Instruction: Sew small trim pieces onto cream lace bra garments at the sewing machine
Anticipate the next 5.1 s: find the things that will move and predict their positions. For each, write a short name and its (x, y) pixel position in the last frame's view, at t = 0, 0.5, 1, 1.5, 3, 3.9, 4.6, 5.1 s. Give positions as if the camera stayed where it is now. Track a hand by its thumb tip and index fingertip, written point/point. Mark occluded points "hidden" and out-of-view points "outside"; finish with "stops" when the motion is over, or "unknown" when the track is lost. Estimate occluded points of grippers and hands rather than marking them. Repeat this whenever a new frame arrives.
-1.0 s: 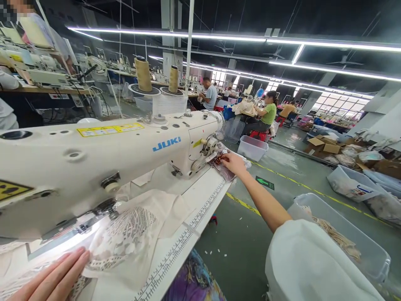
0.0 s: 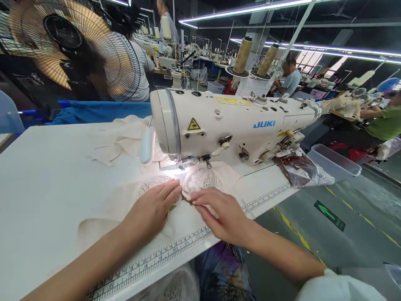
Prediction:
cream lace bra: (164, 184) (158, 182) (159, 180) (159, 180) (160, 181) (155, 169) stops
small brown trim piece: (187, 199) (184, 190) (182, 183) (181, 181) (183, 179) (182, 168) hidden hidden
left hand: (167, 199)/(182, 190) (171, 198)/(181, 188) (177, 198)/(182, 183) (178, 199)/(186, 183) (177, 200)/(187, 182) (176, 186)/(183, 175) stops
right hand: (202, 208)/(196, 208) (191, 180)/(191, 182) (188, 183)/(189, 185) (188, 181)/(191, 187) (194, 188)/(186, 183) (192, 177)/(188, 172) stops

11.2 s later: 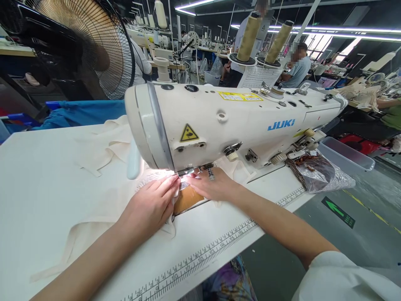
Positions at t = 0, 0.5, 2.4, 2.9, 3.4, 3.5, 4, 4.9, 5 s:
right hand: (194, 182)/(191, 181) (195, 183)/(191, 182) (198, 173)/(190, 181) (191, 175)/(184, 181) (197, 179)/(190, 181) (193, 181)/(190, 179) (191, 184)/(189, 179) stops

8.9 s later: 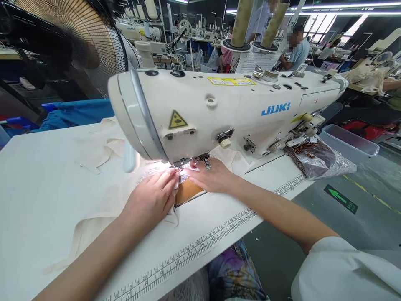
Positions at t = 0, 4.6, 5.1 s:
cream lace bra: hidden (195, 190) (144, 194)
small brown trim piece: hidden (302, 155) (172, 186)
left hand: (174, 188)/(179, 175) (176, 205)/(188, 185) (168, 208)/(179, 196)
right hand: (191, 175)/(187, 173) (308, 161)/(303, 163) (175, 190)/(178, 194)

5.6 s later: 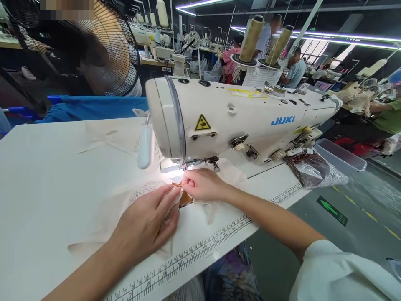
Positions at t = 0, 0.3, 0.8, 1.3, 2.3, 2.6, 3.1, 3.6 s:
cream lace bra: (150, 190) (152, 189) (152, 189) (151, 189) (158, 173) stops
small brown trim piece: (177, 185) (179, 185) (179, 185) (179, 184) (186, 172) hidden hidden hidden
left hand: (173, 210)/(181, 191) (177, 208)/(184, 193) (179, 205)/(183, 191) (178, 206)/(183, 190) (184, 187)/(187, 176) (177, 187)/(187, 176) stops
right hand: (188, 187)/(192, 188) (188, 187)/(191, 187) (187, 187)/(190, 187) (191, 190)/(186, 193) (197, 177)/(192, 175) stops

